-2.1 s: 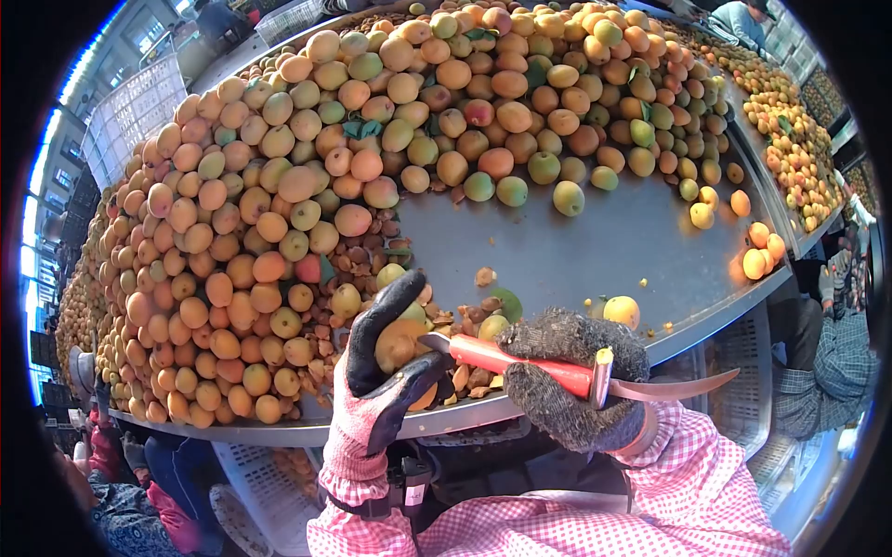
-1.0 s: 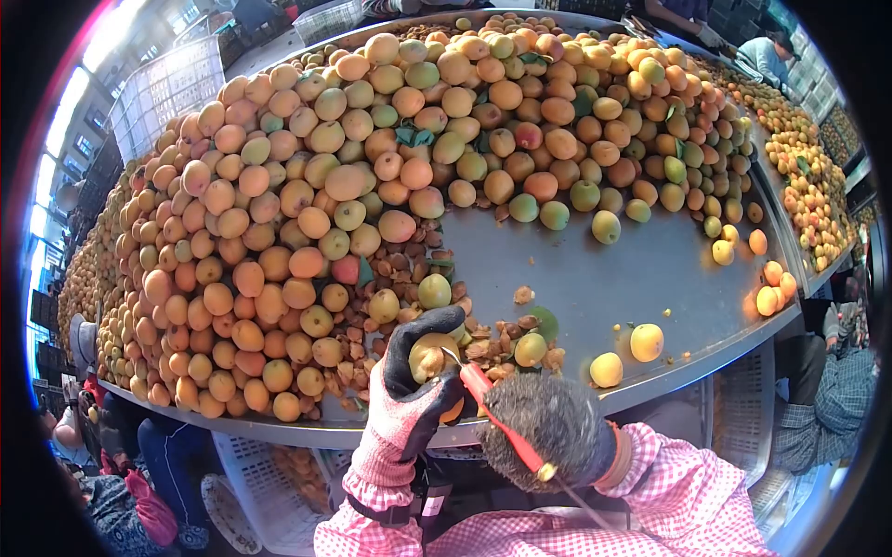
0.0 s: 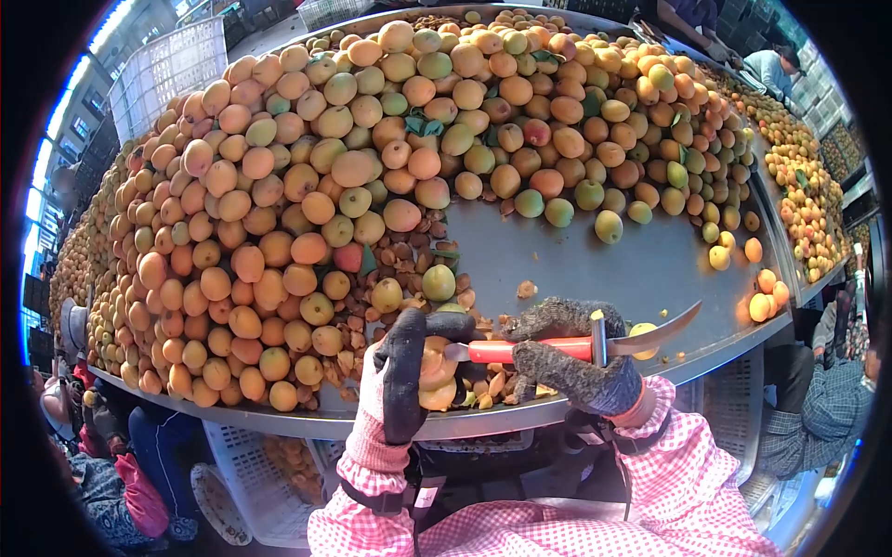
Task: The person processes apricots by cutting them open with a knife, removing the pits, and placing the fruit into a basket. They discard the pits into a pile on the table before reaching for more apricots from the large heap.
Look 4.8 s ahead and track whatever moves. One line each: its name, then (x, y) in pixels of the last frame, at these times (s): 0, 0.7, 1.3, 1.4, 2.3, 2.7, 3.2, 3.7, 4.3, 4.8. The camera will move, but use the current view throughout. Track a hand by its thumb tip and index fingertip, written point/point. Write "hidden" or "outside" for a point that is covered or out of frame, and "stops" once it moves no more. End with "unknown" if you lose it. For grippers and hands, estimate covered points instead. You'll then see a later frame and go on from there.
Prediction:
red-handled pitting knife: (580, 350) (524, 399) (517, 379) (577, 319) (396, 384) (376, 439) (325, 470) (380, 410) (416, 370) (436, 348)
split yellow-orange apricot: (436, 372) (442, 355) (452, 354) (455, 354) (356, 412) (348, 417) (306, 433) (360, 433) (341, 382) (378, 382)
left hand: (417, 324)/(454, 327) (419, 308)/(455, 315) (437, 298)/(467, 311) (441, 308)/(469, 304) (354, 393)/(349, 334) (355, 401)/(312, 348) (247, 368)/(317, 405) (321, 390)/(363, 362) (283, 339)/(347, 335) (396, 366)/(352, 307)
right hand: (524, 369)/(515, 345) (467, 397)/(463, 364) (476, 377)/(476, 352) (520, 333)/(511, 325) (349, 421)/(338, 403) (316, 445)/(319, 424) (267, 447)/(266, 416) (343, 426)/(343, 398) (383, 397)/(413, 379) (398, 377)/(400, 358)

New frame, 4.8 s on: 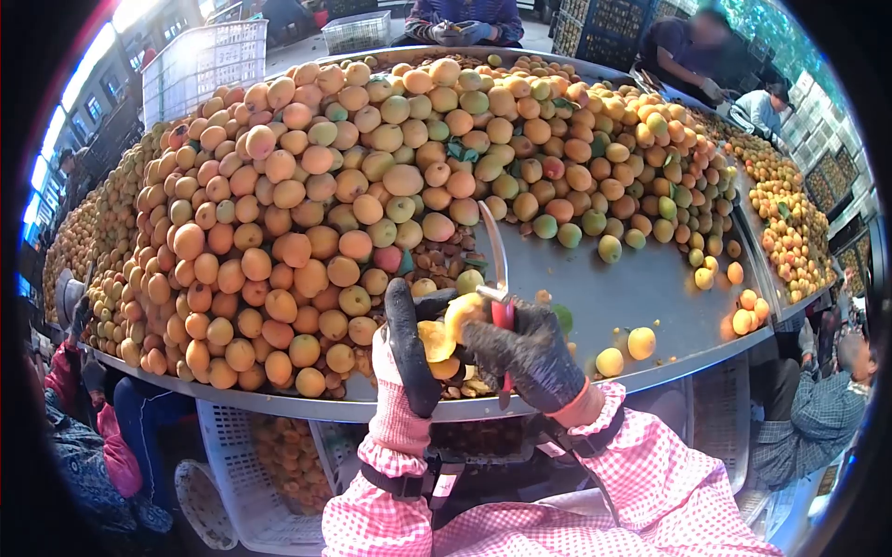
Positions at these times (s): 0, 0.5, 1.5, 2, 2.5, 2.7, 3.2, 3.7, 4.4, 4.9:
red-handled pitting knife: (502, 306) (642, 357) (722, 343) (693, 344) outside outside (582, 554) (592, 470) (496, 402) (439, 410)
split yellow-orange apricot: (442, 343) (264, 476) hidden hidden hidden hidden hidden hidden hidden hidden
yellow-orange apricot: (641, 343) hidden hidden (531, 409) (531, 554) (509, 541) (546, 548) (544, 491) (439, 370) (386, 381)
left hand: (455, 333)/(418, 283) (253, 454)/(244, 428) (656, 358)/(646, 327) (560, 431)/(538, 362) (560, 539)/(497, 540) (540, 527)/(453, 502) (510, 542)/(563, 518) (565, 522)/(536, 449) (385, 339)/(423, 303) (314, 351)/(344, 313)
right hand: (471, 328)/(467, 319) (631, 383)/(616, 373) (714, 341)/(708, 350) (691, 352)/(680, 357) outside outside outside/(597, 550) (571, 514)/(571, 481) (487, 430)/(506, 410) (416, 441)/(446, 426)

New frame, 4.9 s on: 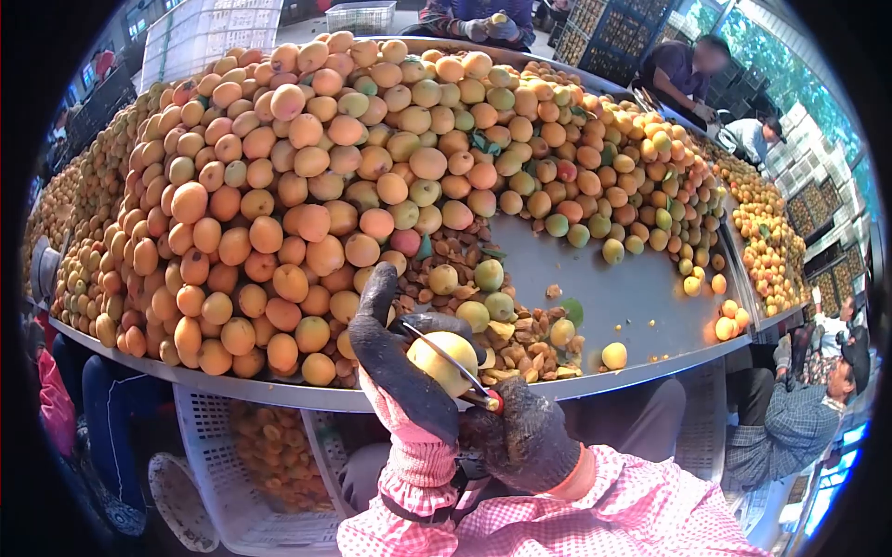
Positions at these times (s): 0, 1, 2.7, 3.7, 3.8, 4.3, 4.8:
red-handled pitting knife: (484, 395) (574, 339) (592, 293) (580, 288) (578, 286) (551, 284) (586, 270)
yellow-orange apricot: (442, 363) (552, 309) (576, 308) (557, 321) hidden hidden hidden
left hand: (373, 328)/(393, 289) (551, 334)/(525, 282) (576, 313)/(549, 287) (547, 290)/(535, 283) (544, 284)/(546, 277) (554, 285)/(553, 276) (554, 276)/(550, 273)
right hand: (461, 428)/(490, 411) (571, 377)/(560, 350) (573, 327)/(573, 289) (558, 305)/(557, 285) (570, 301)/(569, 286) (557, 311)/(564, 278) (579, 280)/(581, 264)

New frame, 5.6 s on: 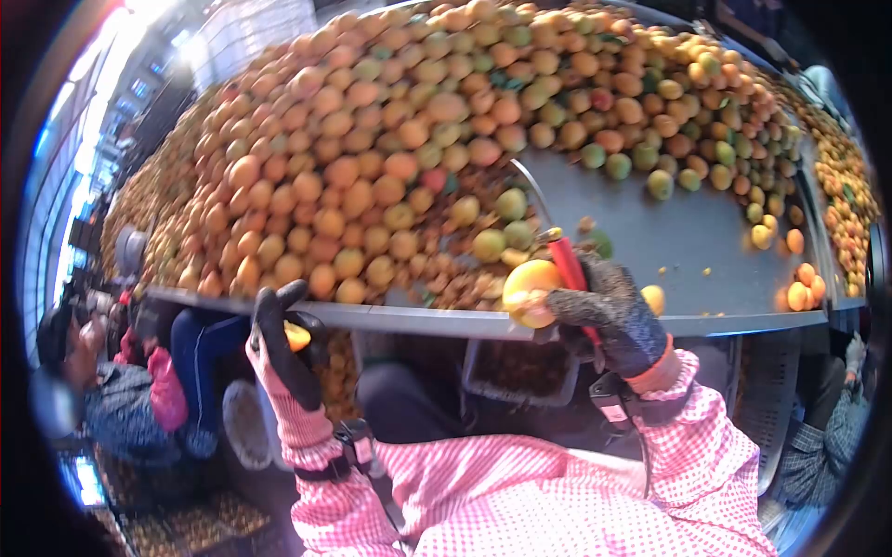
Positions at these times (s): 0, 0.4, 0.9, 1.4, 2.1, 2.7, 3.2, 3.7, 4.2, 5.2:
red-handled pitting knife: (560, 248) (531, 403) (679, 539) (640, 548) (680, 334) (607, 243) (616, 293) (604, 275) (547, 280) (594, 222)
yellow-orange apricot: (531, 294) (490, 448) (543, 469) (555, 499) (529, 323) (492, 253) (482, 235) (499, 237) (512, 242) (500, 235)
left hand: (269, 305)/(295, 290) (461, 417)/(516, 426) (516, 454)/(561, 420) (557, 490)/(565, 444) (538, 316)/(520, 238) (513, 248)/(486, 191) (505, 218)/(458, 167) (509, 223)/(485, 169) (510, 190)/(518, 221) (509, 205)/(497, 187)
right hand: (547, 295)/(535, 280) (504, 448)/(527, 405) (623, 539)/(653, 515) (659, 535)/(620, 524) (616, 346)/(615, 307) (551, 243)/(546, 232) (558, 273)/(559, 257) (562, 254)/(548, 238) (519, 279)/(521, 245) (547, 215)/(538, 224)

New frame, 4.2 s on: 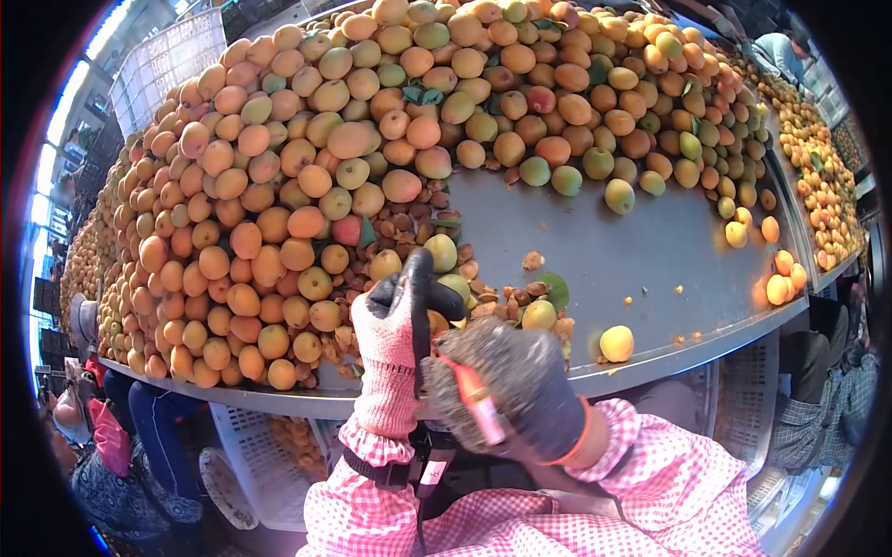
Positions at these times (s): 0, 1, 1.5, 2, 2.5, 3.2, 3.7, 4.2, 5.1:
red-handled pitting knife: (478, 400) (540, 301) (495, 366) (451, 425) (486, 423) (496, 349) (652, 274) (753, 238) (647, 507)
yellow-orange apricot: (436, 326) (418, 324) (411, 303) (414, 299) (423, 314) (434, 340) (259, 448) hidden hidden
yellow apricot: (616, 344) (616, 344) (616, 344) (616, 344) (616, 344) (616, 344) (616, 344) (616, 344) (536, 530)
left hand: (425, 261)/(443, 294) (424, 287)/(409, 256) (379, 248)/(419, 266) (345, 257)/(398, 268) (364, 258)/(435, 283) (388, 266)/(449, 287) (230, 424)/(253, 399) (558, 360)/(552, 302) (531, 536)/(543, 462)
right hand: (441, 406)/(440, 355) (472, 306)/(464, 309) (455, 373)/(458, 330) (440, 392)/(436, 354) (462, 400)/(452, 364) (477, 355)/(477, 309) (636, 261)/(611, 273) (746, 233)/(721, 232) (631, 549)/(635, 526)

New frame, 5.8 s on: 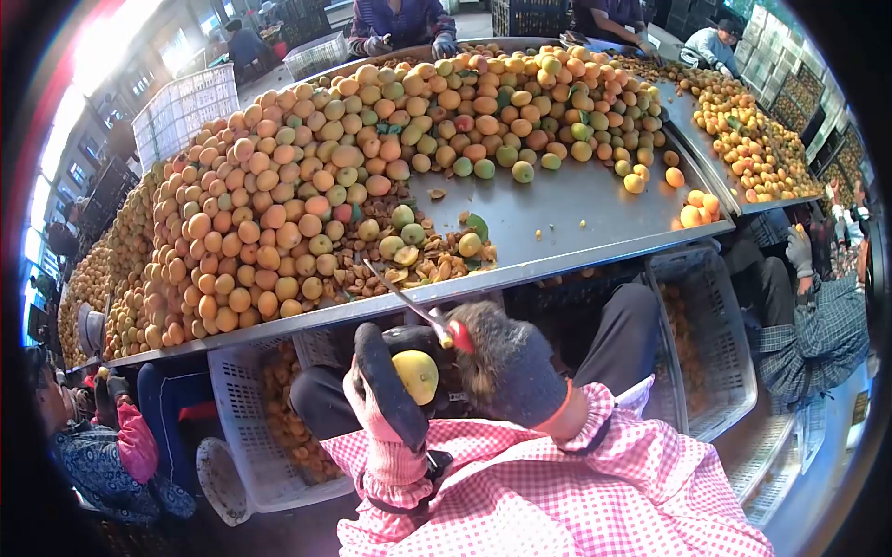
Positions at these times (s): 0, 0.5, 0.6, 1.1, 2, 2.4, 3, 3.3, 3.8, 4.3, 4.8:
red-handled pitting knife: (450, 333) (478, 376) (472, 378) (394, 273) (351, 282) (352, 282) (370, 266) (372, 242) (367, 235) (377, 230) (422, 202)
yellow apricot: (414, 377) (433, 373) (432, 369) (366, 258) (309, 264) (315, 257) (311, 235) (340, 239) (339, 232) (364, 227) (319, 223)
left hand: (364, 343)/(414, 337) (368, 346)/(428, 333) (390, 342)/(422, 324) (337, 228)/(366, 228) (263, 246)/(292, 231) (275, 237)/(293, 227) (286, 233)/(316, 211) (315, 231)/(335, 222) (310, 230)/(336, 218) (361, 216)/(362, 218) (299, 202)/(335, 203)
right hand: (459, 343)/(463, 325) (466, 403)/(478, 385) (457, 402)/(476, 381) (380, 295)/(397, 273) (340, 302)/(357, 289) (339, 298)/(360, 290) (362, 307)/(362, 290) (370, 263)/(367, 258) (368, 253)/(364, 247) (386, 249)/(395, 240) (409, 230)/(418, 217)

